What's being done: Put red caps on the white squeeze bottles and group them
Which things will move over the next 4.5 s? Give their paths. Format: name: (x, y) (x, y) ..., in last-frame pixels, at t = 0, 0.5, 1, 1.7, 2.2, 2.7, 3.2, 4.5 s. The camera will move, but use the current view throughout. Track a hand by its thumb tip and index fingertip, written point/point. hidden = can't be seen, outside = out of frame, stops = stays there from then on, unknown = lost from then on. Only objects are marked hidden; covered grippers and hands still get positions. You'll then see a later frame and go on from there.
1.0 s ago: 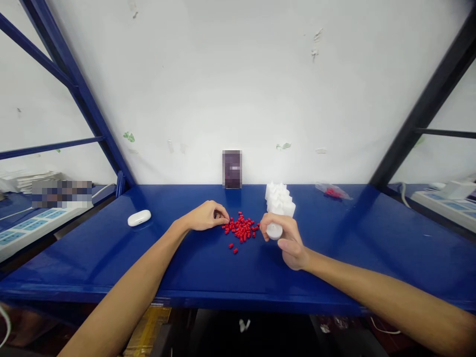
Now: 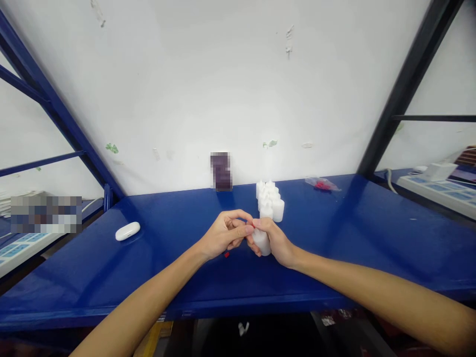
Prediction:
stack of white nozzle tops: (261, 240) (261, 242) (259, 245) (257, 250) (263, 240) (263, 245) (262, 246) (252, 250)
small red cap: (252, 224) (214, 207) (195, 200) (201, 205) (201, 205) (201, 205) (201, 205) hidden
small red cap: hidden hidden hidden hidden (245, 220) hidden hidden (201, 200)
left hand: (254, 229)/(253, 229) (258, 234)/(257, 234) (199, 201)/(196, 202) (227, 221)/(225, 223) (243, 219)/(244, 219) (252, 235)/(254, 234) (256, 233)/(255, 233) (231, 214)/(236, 210)
right hand: (251, 219)/(251, 244) (249, 225)/(252, 244) (244, 229)/(249, 243) (240, 252)/(255, 268) (253, 218)/(255, 247) (250, 228)/(259, 252) (248, 229)/(248, 239) (249, 255)/(247, 268)

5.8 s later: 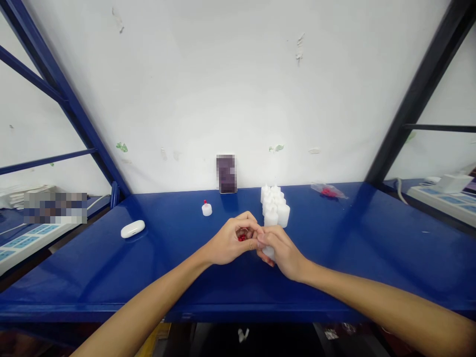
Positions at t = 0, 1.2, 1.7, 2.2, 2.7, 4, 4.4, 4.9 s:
stack of white nozzle tops: (269, 251) (267, 243) (264, 244) (262, 246) (263, 243) (262, 249) (270, 246) (284, 189)
small red cap: hidden hidden hidden (237, 227) (255, 234) hidden (202, 194) (204, 194)
left hand: (265, 243)/(264, 242) (204, 197)/(203, 195) (220, 241)/(220, 239) (239, 229)/(237, 228) (257, 237)/(255, 236) (198, 189)/(197, 188) (203, 197)/(204, 195) (196, 191)/(200, 189)
right hand: (258, 236)/(263, 252) (258, 227)/(260, 245) (256, 234)/(252, 235) (254, 228)/(249, 237) (254, 230)/(252, 240) (242, 243)/(251, 260) (260, 254)/(262, 257) (283, 185)/(283, 182)

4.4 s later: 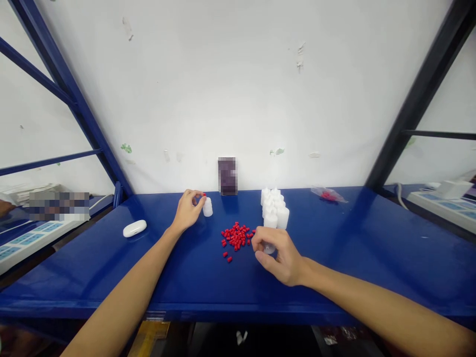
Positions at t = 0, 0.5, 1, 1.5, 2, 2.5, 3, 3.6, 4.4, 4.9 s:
stack of white nozzle tops: (269, 247) (284, 191) hidden hidden hidden hidden hidden hidden hidden hidden
stack of white nozzle tops: (271, 220) (271, 220) (271, 220) (271, 220) (271, 220) (269, 226) (271, 240) (262, 249) (256, 247) (262, 249)
small red cap: hidden hidden hidden hidden hidden hidden (235, 216) (247, 225) hidden hidden
left hand: (205, 198)/(205, 196) (198, 192)/(201, 190) (202, 196)/(207, 197) (226, 218)/(232, 218) (227, 222)/(241, 223) (233, 223)/(239, 223) (233, 219)/(237, 220) (246, 228)/(247, 230) (250, 244)/(241, 245) (254, 250)/(248, 249)
right hand: (259, 255)/(261, 257) (283, 188)/(283, 185) (275, 201)/(272, 198) (272, 209)/(271, 209) (273, 210)/(272, 209) (271, 214)/(271, 213) (274, 226)/(275, 230) (260, 242)/(253, 245) (244, 230)/(253, 256) (245, 239)/(259, 258)

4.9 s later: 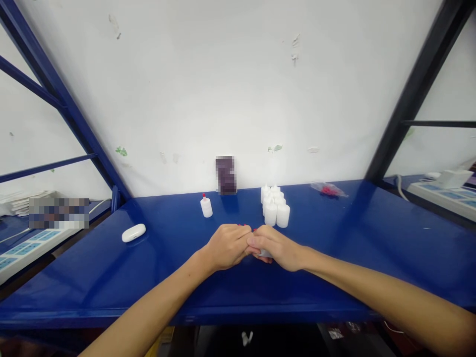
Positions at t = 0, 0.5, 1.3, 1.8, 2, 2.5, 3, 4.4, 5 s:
stack of white nozzle tops: (264, 252) (264, 254) (264, 242) (261, 246) (259, 246) (260, 243) (264, 242) (264, 247) (268, 237)
left hand: (256, 250)/(250, 249) (256, 244)/(250, 252) (218, 211)/(212, 218) (225, 218)/(223, 222) (232, 224)/(237, 226) (236, 224)/(236, 228) (243, 216)/(243, 220) (218, 204)/(218, 204) (214, 202)/(215, 201)
right hand: (246, 240)/(261, 258) (247, 244)/(267, 257) (241, 253)/(262, 251) (255, 240)/(252, 247) (249, 254)/(248, 250) (252, 247)/(251, 251) (255, 239)/(252, 240) (251, 234)/(254, 248) (246, 233)/(259, 246)

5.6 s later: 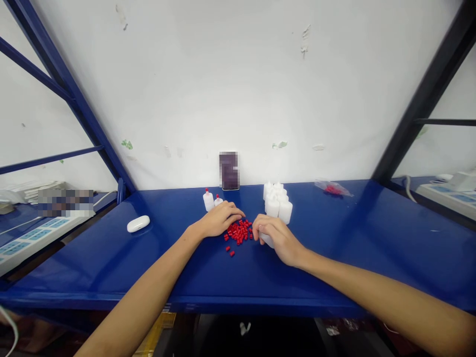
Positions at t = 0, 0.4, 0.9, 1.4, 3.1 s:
right hand: (259, 224)/(258, 243) (257, 232)/(254, 242) (256, 238)/(251, 242) (261, 233)/(256, 229) (260, 231)/(260, 237)

